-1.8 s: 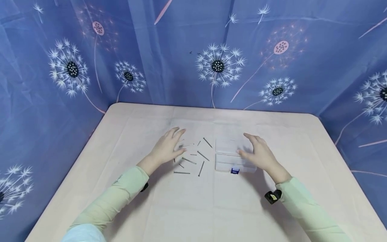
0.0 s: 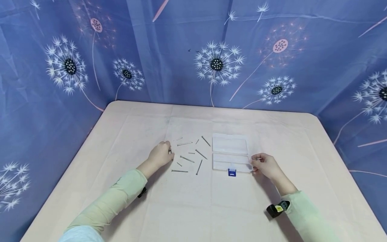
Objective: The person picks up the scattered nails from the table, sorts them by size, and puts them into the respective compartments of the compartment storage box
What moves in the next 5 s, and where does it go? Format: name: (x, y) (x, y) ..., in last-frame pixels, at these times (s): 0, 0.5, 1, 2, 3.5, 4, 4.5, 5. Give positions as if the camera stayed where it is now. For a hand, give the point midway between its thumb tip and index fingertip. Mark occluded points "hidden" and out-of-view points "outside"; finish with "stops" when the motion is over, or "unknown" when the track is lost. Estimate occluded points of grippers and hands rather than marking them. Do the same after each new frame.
steel nail: (170, 149) (170, 149) (170, 149) (174, 152) (204, 148) (212, 149) (222, 149) (228, 150)
left hand: (172, 153) (169, 155) (169, 153) (173, 153) (204, 150) (213, 150) (221, 151) (228, 152)

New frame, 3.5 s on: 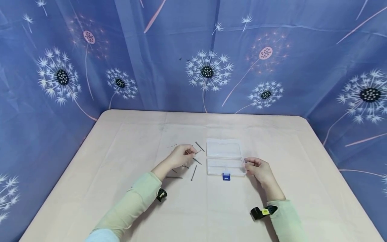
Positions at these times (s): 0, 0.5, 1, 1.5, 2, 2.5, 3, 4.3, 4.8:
steel nail: (197, 153) (205, 153) (215, 153) (222, 154) (226, 156) (225, 159) stops
left hand: (197, 154) (206, 154) (214, 155) (221, 155) (224, 157) (224, 156) (219, 158) (190, 168) (179, 172)

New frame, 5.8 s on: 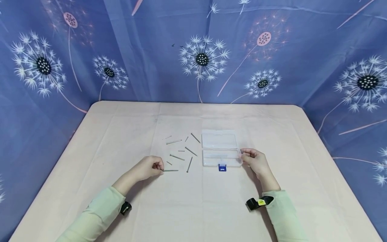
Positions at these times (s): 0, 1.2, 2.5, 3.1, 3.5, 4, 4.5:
long steel nail: (171, 171) (167, 165) (179, 157) (193, 151) (202, 147) (209, 147) (213, 149)
left hand: (164, 172) (160, 166) (174, 160) (188, 153) (196, 149) (204, 147) (211, 148)

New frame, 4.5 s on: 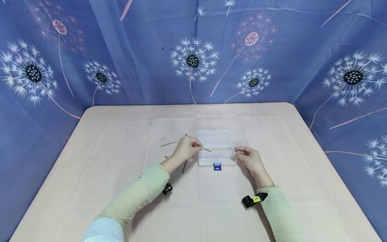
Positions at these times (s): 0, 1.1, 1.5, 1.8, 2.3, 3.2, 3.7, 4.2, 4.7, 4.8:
long steel nail: (184, 167) (184, 167) (184, 167) (184, 167) (184, 167) (186, 164) (189, 168) (188, 167) (192, 166) (195, 164)
left hand: (204, 148) (204, 146) (197, 149) (192, 152) (186, 161) (183, 170) (182, 171) (182, 168) (188, 166) (189, 165)

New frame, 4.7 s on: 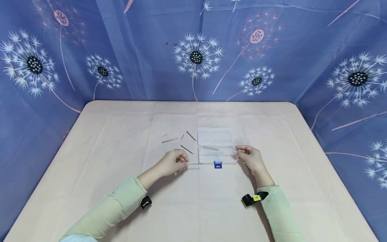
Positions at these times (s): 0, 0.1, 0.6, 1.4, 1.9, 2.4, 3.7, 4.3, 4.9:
long steel nail: (193, 164) (196, 162) (200, 153) (208, 146) (212, 148) stops
left hand: (189, 164) (190, 163) (194, 155) (203, 147) (208, 147) (210, 147) (190, 142) (176, 142) (169, 141)

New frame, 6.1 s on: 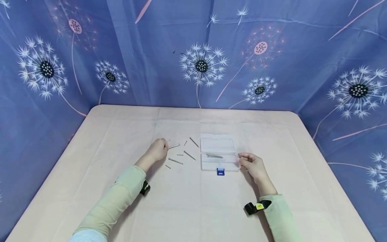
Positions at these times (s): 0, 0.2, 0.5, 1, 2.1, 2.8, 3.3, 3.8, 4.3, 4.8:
long steel nail: (174, 146) (173, 143) (174, 143) (185, 144) (208, 149) (213, 152) (217, 155) stops
left hand: (169, 148) (169, 146) (170, 145) (180, 146) (202, 150) (209, 152) (214, 154) (217, 154) (213, 153) (202, 147)

